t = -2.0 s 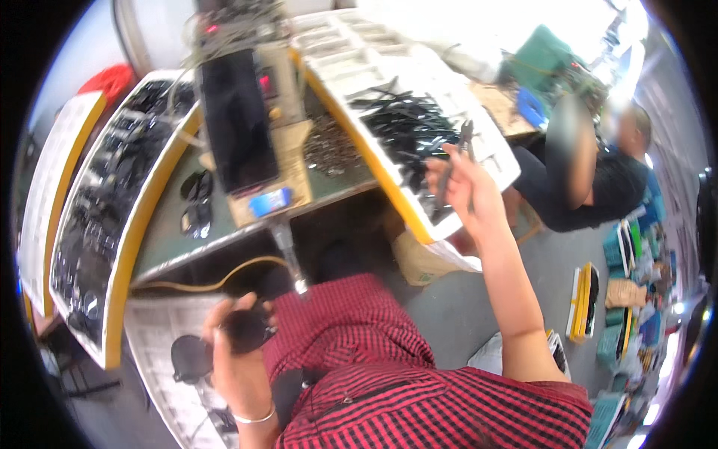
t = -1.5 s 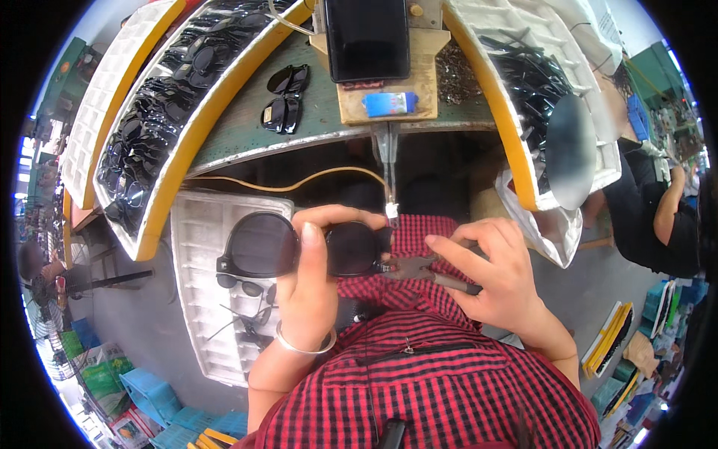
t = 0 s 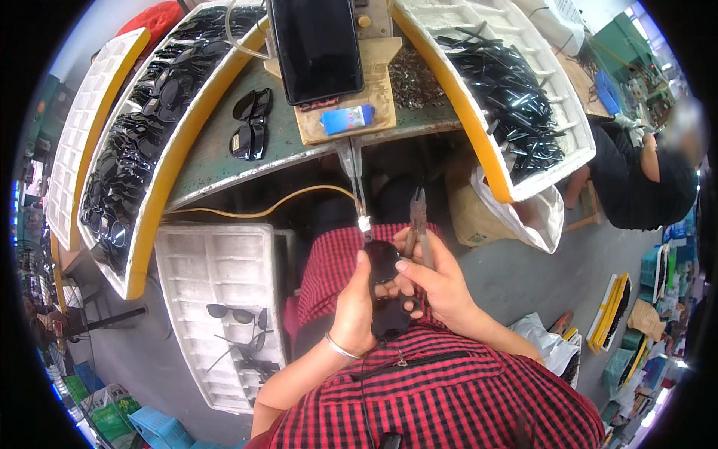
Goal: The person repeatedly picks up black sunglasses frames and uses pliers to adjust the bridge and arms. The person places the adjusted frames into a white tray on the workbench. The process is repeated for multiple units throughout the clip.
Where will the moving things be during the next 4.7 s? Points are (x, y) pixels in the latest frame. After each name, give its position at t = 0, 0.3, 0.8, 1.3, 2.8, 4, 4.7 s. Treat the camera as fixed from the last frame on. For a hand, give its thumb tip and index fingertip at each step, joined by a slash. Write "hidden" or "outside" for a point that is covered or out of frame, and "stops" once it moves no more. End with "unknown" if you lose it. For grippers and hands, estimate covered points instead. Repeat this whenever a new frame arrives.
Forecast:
metal pliers with dark handles: (417, 230) (418, 230) (421, 230) (420, 233) (478, 121) (439, 283) (454, 254)
black sunglasses: (386, 290) (385, 293) (388, 292) (386, 291) (216, 143) hidden hidden
black sunglasses: (230, 313) (230, 313) (230, 313) (230, 313) hidden (215, 302) (342, 279)
left hand: (356, 251)/(402, 267) (354, 254)/(401, 272) (355, 254)/(402, 272) (360, 255)/(403, 271) (228, 127)/(221, 139) (194, 304)/(197, 303) (380, 318)/(359, 248)
right hand: (402, 267)/(399, 242) (402, 269)/(399, 245) (404, 269)/(401, 244) (411, 264)/(405, 235) (478, 138)/(477, 102) (430, 302)/(425, 278) (424, 269)/(420, 268)

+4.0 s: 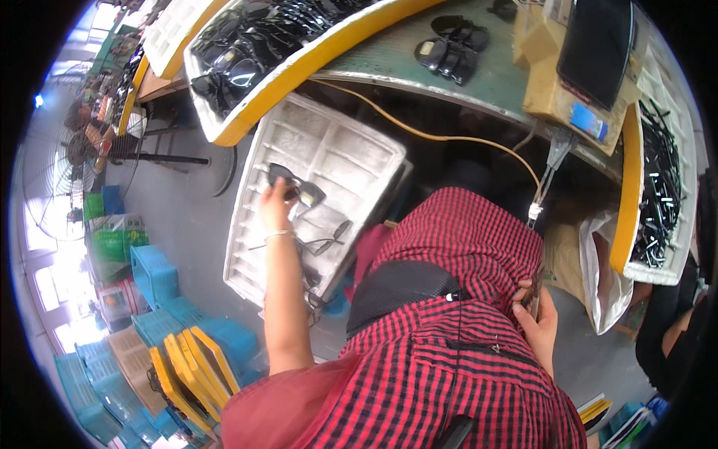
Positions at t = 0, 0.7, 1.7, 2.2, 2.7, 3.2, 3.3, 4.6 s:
metal pliers with dark handles: (532, 297) (568, 284) (591, 247) (590, 251) (589, 254) (589, 255) (587, 253) (610, 281)
black sunglasses: (295, 186) (469, 243) (490, 179) (487, 182) (485, 181) (486, 183) (481, 185) (429, 209)
black temple arm: hidden (541, 281) (573, 233) (575, 238) (575, 239) (575, 239) (572, 240) (600, 260)
left hand: (280, 179)/(282, 180) (492, 301)/(508, 226) (516, 165)/(522, 182) (518, 170)/(526, 182) (512, 167)/(524, 180) (514, 170)/(522, 180) (507, 173)/(516, 183) (437, 188)/(480, 187)
right hand: (515, 308)/(523, 285) (543, 281)/(539, 277) (571, 233)/(567, 224) (575, 239)/(570, 229) (575, 239)/(569, 228) (574, 239)/(570, 230) (569, 239)/(566, 230) (610, 263)/(608, 254)

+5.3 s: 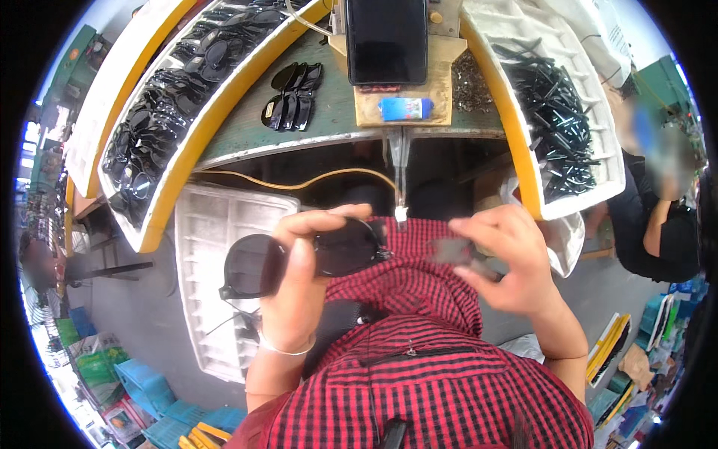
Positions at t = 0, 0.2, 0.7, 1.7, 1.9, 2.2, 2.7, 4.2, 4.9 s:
metal pliers with dark handles: (469, 258) (447, 264) (484, 237) (493, 233) (488, 231) (489, 231) (481, 229) (502, 95) (491, 241)
black sunglasses: (303, 257) (308, 259) (308, 257) (408, 280) (411, 282) (410, 283) (410, 282) (367, 259) (292, 84)
left hand: (297, 239)/(331, 223) (312, 240)/(346, 224) (315, 239)/(345, 228) (390, 237)/(439, 260) (390, 239)/(440, 262) (389, 241)/(440, 262) (389, 241)/(440, 263) (347, 229)/(399, 242) (318, 82)/(271, 86)
right hand: (470, 264)/(464, 222) (463, 269)/(449, 231) (470, 265)/(468, 215) (476, 255)/(481, 226) (470, 257)/(475, 227) (471, 253)/(475, 225) (465, 253)/(469, 225) (515, 112)/(514, 92) (481, 259)/(491, 231)

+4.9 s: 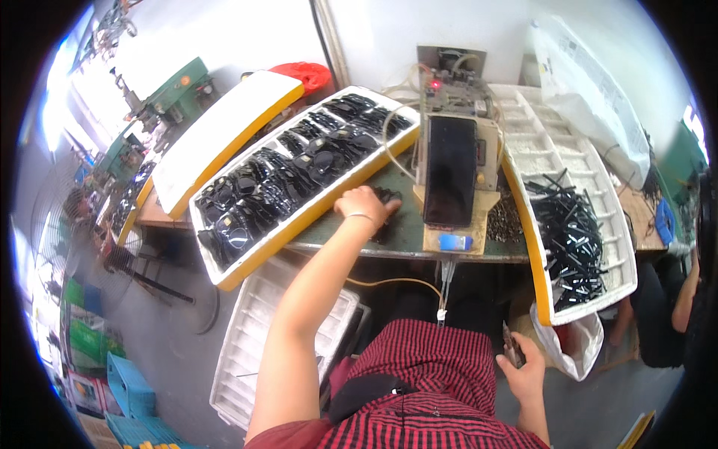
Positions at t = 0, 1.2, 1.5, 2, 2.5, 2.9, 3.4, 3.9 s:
metal pliers with dark handles: (510, 346) (538, 329) (539, 335) (546, 343) (542, 314) (541, 356) (518, 346) (512, 349)
black sunglasses: (308, 369) (308, 369) (308, 369) (306, 370) (304, 370) (291, 339) (415, 377) (437, 368)
stack of black sunglasses fronts: (381, 216) (258, 166) (266, 171) hidden hidden hidden hidden hidden
left hand: (399, 205)/(362, 198) (245, 167)/(258, 157) (248, 177)/(271, 161) (216, 212)/(226, 198) (283, 382)/(281, 379) (289, 343)/(287, 340) (411, 333)/(448, 364) (432, 324)/(465, 345)
right hand: (499, 359)/(512, 338) (519, 339)/(538, 317) (522, 337)/(541, 317) (549, 335)/(551, 318) (551, 311)/(545, 284) (551, 348)/(554, 329) (511, 349)/(514, 332) (502, 355)/(503, 340)

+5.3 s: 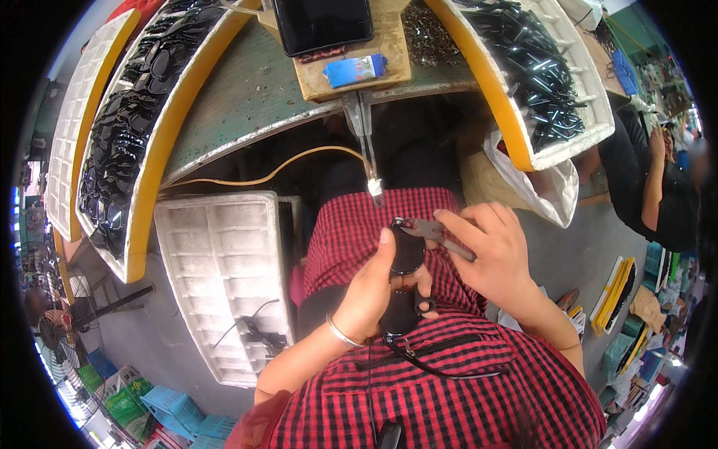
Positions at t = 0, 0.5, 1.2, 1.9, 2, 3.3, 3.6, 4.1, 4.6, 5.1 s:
metal pliers with dark handles: (438, 236) (462, 217) (464, 224) (453, 175) (455, 175) (471, 181) (461, 182) (474, 210) (569, 186) (585, 93)
black sunglasses: (403, 281) (404, 288) (329, 263) (325, 193) (325, 193) (322, 196) (321, 198) (264, 281) (362, 218) (361, 198)
black temple arm: (443, 374) (420, 396) (432, 248) (430, 179) (435, 174) (454, 176) (440, 181) (445, 206) (535, 183) hidden
left hand: (383, 227)/(431, 249) (391, 236)/(436, 261) (314, 229)/(340, 241) (326, 173)/(337, 171) (325, 172)/(335, 170) (313, 178)/(330, 180) (313, 179)/(329, 187) (231, 261)/(269, 268) (340, 164)/(363, 215) (255, 127)/(351, 135)
right hand: (458, 242)/(446, 216) (460, 244)/(447, 211) (446, 249)/(434, 222) (430, 177)/(427, 170) (430, 177)/(426, 170) (441, 184)/(437, 175) (439, 185)/(435, 177) (464, 199)/(459, 189) (558, 175)/(549, 163) (574, 84)/(559, 74)

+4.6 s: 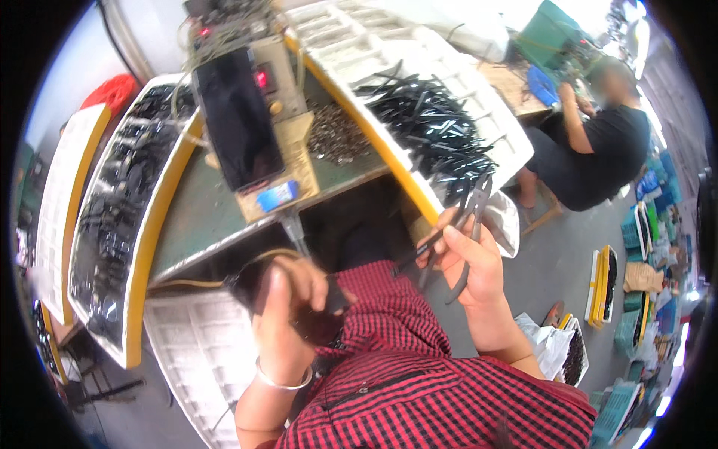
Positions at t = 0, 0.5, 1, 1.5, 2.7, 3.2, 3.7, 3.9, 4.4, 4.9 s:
metal pliers with dark handles: (466, 230) (475, 138) (381, 303) (370, 311) (377, 208) (389, 268) (382, 313) (391, 319) (406, 297) (407, 279)
black sunglasses: (287, 301) (279, 290) (236, 271) (246, 276) (197, 189) (221, 203) stops
black sunglasses: (240, 411) (240, 411) (240, 411) (240, 411) hidden hidden (260, 415) (258, 411) (296, 408) (344, 344)
left hand: (270, 269)/(294, 299) (216, 254)/(273, 250) (195, 243)/(259, 211) (203, 262)/(265, 215) (210, 184)/(184, 189) (186, 240)/(171, 229) (247, 418)/(244, 422) (249, 408)/(247, 415) (282, 357)/(284, 352) (361, 351)/(342, 308)
right hand: (453, 225)/(443, 218) (461, 137)/(449, 131) (388, 306)/(360, 273) (377, 322)/(357, 293) (364, 186)/(345, 186) (390, 264)/(363, 259) (386, 307)/(360, 306) (387, 311)/(368, 310) (390, 320)/(374, 304) (386, 287)/(386, 292)

